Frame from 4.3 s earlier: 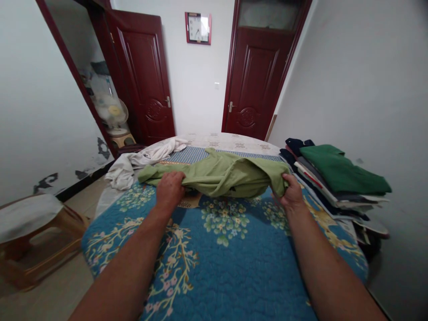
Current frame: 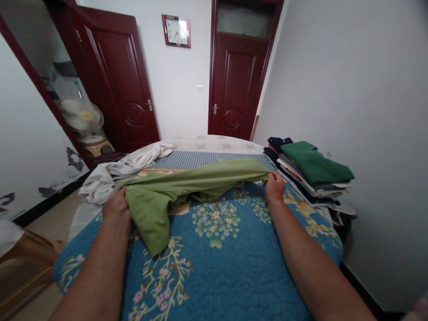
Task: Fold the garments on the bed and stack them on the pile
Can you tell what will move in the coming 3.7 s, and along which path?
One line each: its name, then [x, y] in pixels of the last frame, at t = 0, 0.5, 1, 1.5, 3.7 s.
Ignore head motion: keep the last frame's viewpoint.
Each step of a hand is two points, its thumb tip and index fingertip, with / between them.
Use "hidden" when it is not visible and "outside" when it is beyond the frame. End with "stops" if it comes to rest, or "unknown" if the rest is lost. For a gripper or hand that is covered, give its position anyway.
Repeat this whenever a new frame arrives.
light green T-shirt: hidden [196, 183] [193, 186] [187, 188] [206, 196]

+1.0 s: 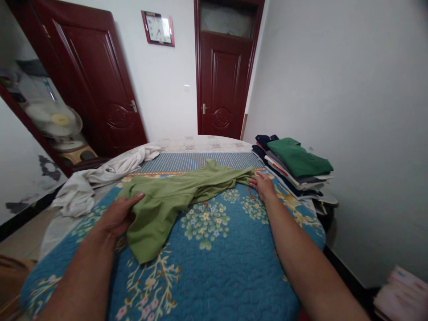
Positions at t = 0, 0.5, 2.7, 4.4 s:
light green T-shirt: [181, 190] [174, 192] [195, 199] [195, 185]
left hand: [146, 197]/[146, 191] [129, 200]/[132, 193] [179, 186]/[181, 188] [143, 199]/[143, 201]
right hand: [252, 176]/[255, 172] [245, 173]/[248, 165] [232, 185]/[227, 186] [267, 181]/[268, 181]

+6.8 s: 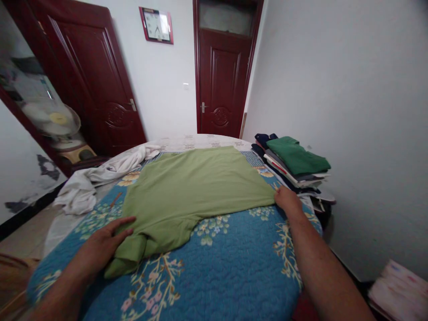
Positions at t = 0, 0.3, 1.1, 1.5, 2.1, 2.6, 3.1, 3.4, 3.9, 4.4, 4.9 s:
light green T-shirt: [192, 188] [191, 187] [196, 192] [201, 189] stops
left hand: [134, 226]/[136, 218] [137, 225]/[139, 221] [129, 239]/[131, 242] [152, 196]/[153, 189] [159, 205]/[154, 194] [162, 206]/[156, 195] [185, 183]/[182, 176] [159, 182]/[153, 177] [169, 186]/[172, 175] [170, 184]/[167, 177] [163, 181]/[157, 175]
right hand: [278, 194]/[278, 194] [281, 196]/[280, 196] [278, 195]/[277, 193] [235, 183]/[235, 177] [244, 175]/[247, 170] [245, 176]/[247, 173] [246, 178]/[247, 174] [246, 178]/[248, 174] [222, 176]/[223, 170] [191, 177]/[193, 170] [230, 166]/[233, 162]

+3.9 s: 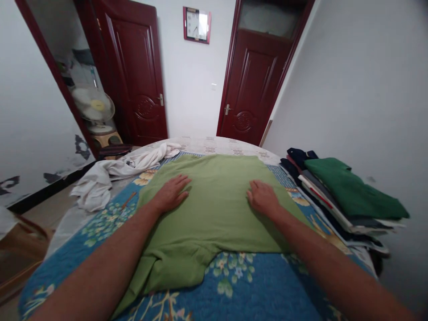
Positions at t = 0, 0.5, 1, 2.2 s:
left hand: [187, 193]/[190, 181] [187, 190]/[184, 181] [180, 185]/[174, 177] [148, 232]/[151, 213]
right hand: [247, 193]/[247, 184] [211, 187]/[213, 178] [255, 180]/[258, 175] [303, 227]/[301, 217]

